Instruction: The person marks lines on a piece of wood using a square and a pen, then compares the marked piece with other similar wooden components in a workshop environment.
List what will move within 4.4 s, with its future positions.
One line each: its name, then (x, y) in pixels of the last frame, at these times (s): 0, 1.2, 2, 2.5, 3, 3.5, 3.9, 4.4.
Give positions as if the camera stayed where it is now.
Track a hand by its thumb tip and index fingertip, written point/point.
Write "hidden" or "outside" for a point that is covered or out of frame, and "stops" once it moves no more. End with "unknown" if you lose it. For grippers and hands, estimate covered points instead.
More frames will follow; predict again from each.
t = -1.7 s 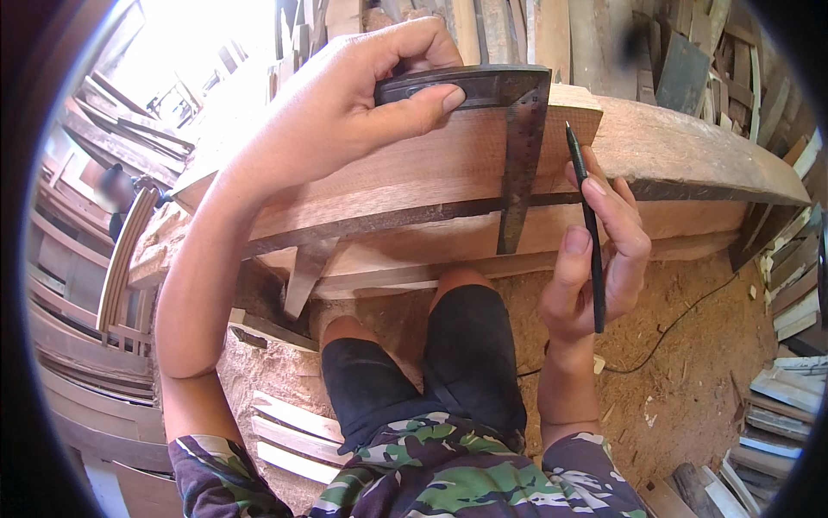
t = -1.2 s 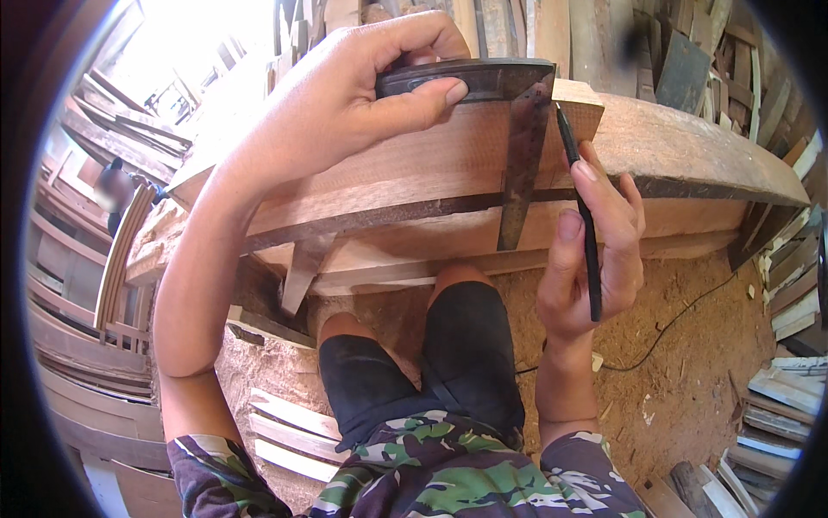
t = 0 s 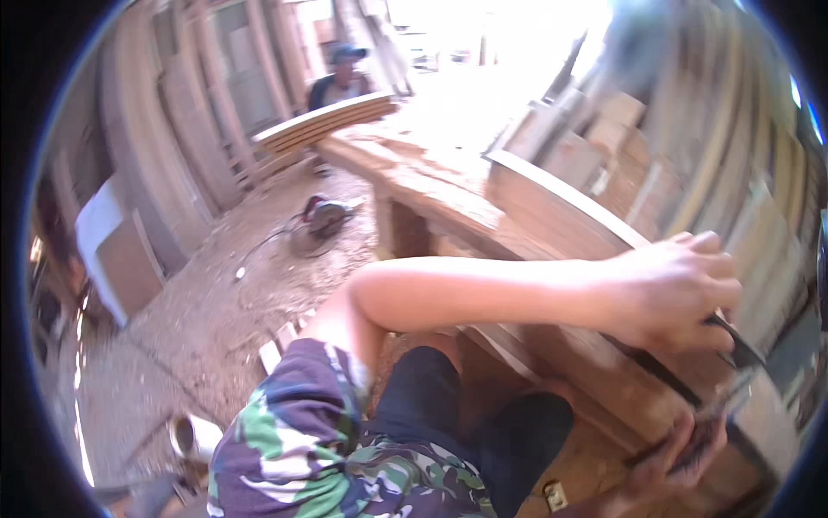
metal try square: (743, 355) (704, 381) (677, 334) (680, 345) (681, 347) stops
black pen: (709, 425) (743, 404) (762, 400) (756, 366) (751, 353) (743, 338) (752, 359) (753, 355)
short wooden plank: (595, 233) (589, 264) (608, 273) (620, 284) stops
left hand: (707, 330)/(705, 291) (647, 354)/(713, 331) (633, 336)/(677, 322) (636, 346)/(679, 332) (640, 347)/(681, 333) (641, 347)/(681, 329) (639, 347)/(681, 328) (643, 354)/(686, 333)
right hand: (687, 406)/(721, 394) (728, 383)/(736, 376) (765, 380)/(773, 350) (755, 356)/(747, 342) (747, 339)/(734, 339) (731, 325)/(722, 329) (744, 347)/(732, 350) (746, 342)/(734, 341)

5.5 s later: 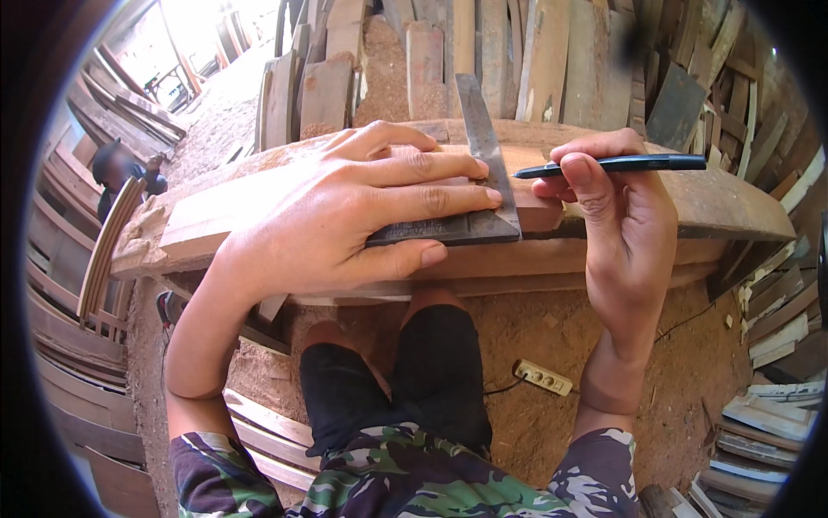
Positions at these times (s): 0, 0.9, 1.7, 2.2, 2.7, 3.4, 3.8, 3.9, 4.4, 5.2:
metal try square: (499, 218) (482, 214) hidden hidden hidden hidden hidden hidden hidden hidden
black pen: (611, 164) (635, 176) (615, 92) (586, 99) (590, 106) (604, 125) (608, 128) (603, 124) (596, 124) (579, 126)
short wooden plank: (358, 190) (358, 190) (287, 191) (131, 219) (82, 267) (98, 240) (98, 236) (97, 234) (96, 236) (90, 245)
left hand: (435, 260)/(484, 191) (432, 244)/(479, 193) (369, 222)/(383, 154) (181, 199)/(185, 151) (97, 230)/(90, 224) (116, 221)/(105, 205) (114, 234)/(106, 210) (115, 233)/(106, 209) (117, 230)/(108, 206) (127, 204)/(113, 183)
right hand: (572, 158)/(559, 160) (573, 176)/(570, 168) (631, 140)/(631, 132) (603, 128)/(612, 123) (616, 136)/(616, 127) (623, 140)/(625, 136) (622, 138)/(623, 135) (621, 137)/(622, 135) (618, 137)/(620, 132) (599, 135)/(602, 127)

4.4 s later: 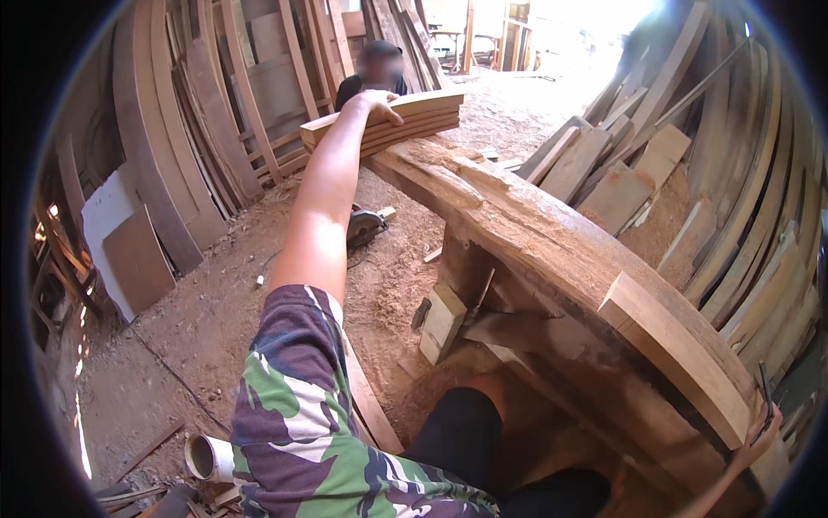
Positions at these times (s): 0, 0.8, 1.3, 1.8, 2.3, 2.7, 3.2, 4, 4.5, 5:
short wooden plank: (683, 350) (683, 350) (690, 352) (612, 211) (370, 86) (390, 99) (392, 100) (382, 97) stops
left hand: (402, 129)/(401, 99) (441, 126)/(441, 93) (667, 385)/(701, 347) (608, 246)/(619, 197) (388, 102)/(375, 76) (400, 108)/(391, 87) (390, 117)/(392, 91) (383, 115)/(388, 89) (599, 258)/(611, 213) (601, 250)/(593, 226)

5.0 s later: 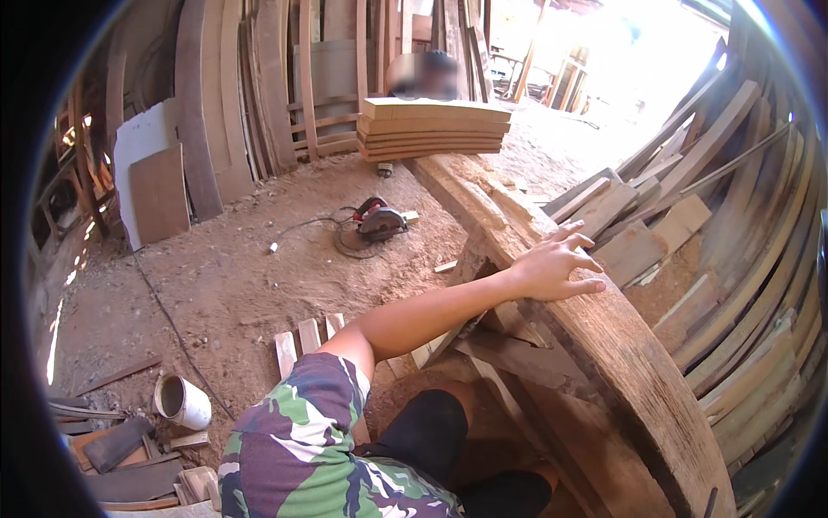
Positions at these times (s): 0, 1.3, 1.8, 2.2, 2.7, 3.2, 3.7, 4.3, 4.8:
wooden plank with teal mark: hidden hidden hidden hidden hidden (773, 446) (673, 356) (654, 344) (640, 346)
left hand: (600, 292)/(598, 269) (578, 279)/(581, 256) (596, 296)/(595, 271) (595, 290)/(597, 267) (594, 286)/(596, 265) (604, 280)/(600, 257) (586, 242)/(591, 225) (591, 260)/(598, 240) (594, 265)/(589, 262)

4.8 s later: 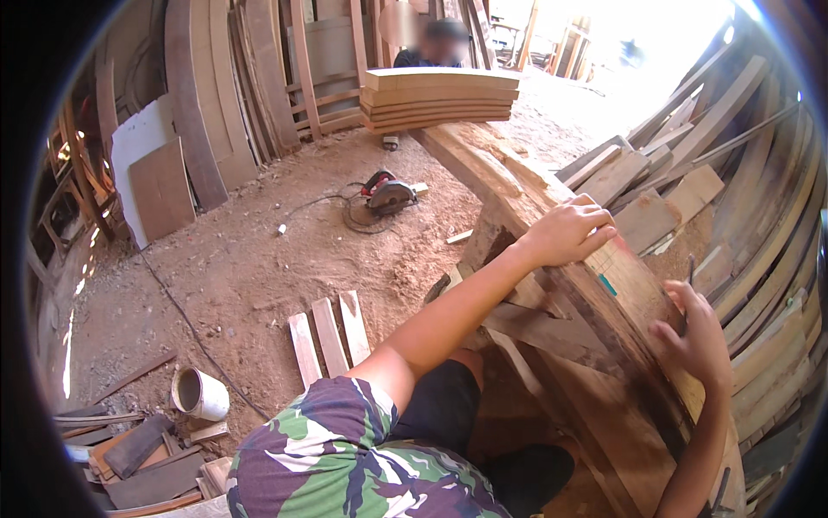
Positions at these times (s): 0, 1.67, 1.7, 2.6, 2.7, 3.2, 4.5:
black pen: (690, 278) (708, 359) (708, 362) (717, 375) stops
wooden plank with teal mark: (660, 317) (648, 333) (649, 334) (658, 348) (658, 346) stops
left hand: (615, 234)/(608, 230) (611, 263)/(605, 252) (612, 260)/(605, 252) (581, 187)/(587, 210) (562, 186)/(562, 200) (546, 205)/(542, 212) (545, 203)/(540, 213)
right hand: (658, 332)/(674, 292) (664, 410)/(692, 364) (664, 410)/(693, 364) (675, 423)/(702, 379) stops

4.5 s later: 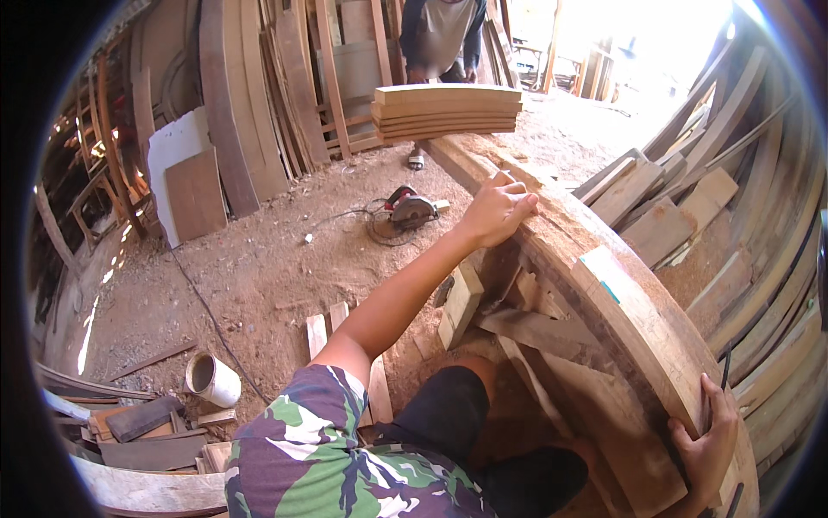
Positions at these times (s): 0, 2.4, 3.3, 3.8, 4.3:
black pen: (724, 373) hidden (568, 400) (566, 398) (542, 386)
pale curved wooden plank: (340, 319) (340, 319) (328, 345) (341, 354) (306, 324)
left hand: (533, 198)/(534, 211) (360, 398)/(337, 379) (358, 380)/(347, 372) (365, 397)/(359, 387) (354, 375)/(351, 350)
right hand: (677, 430)/(709, 379) (626, 432)/(660, 388) (534, 429)/(541, 399) (533, 424)/(539, 399) (513, 413)/(517, 387)

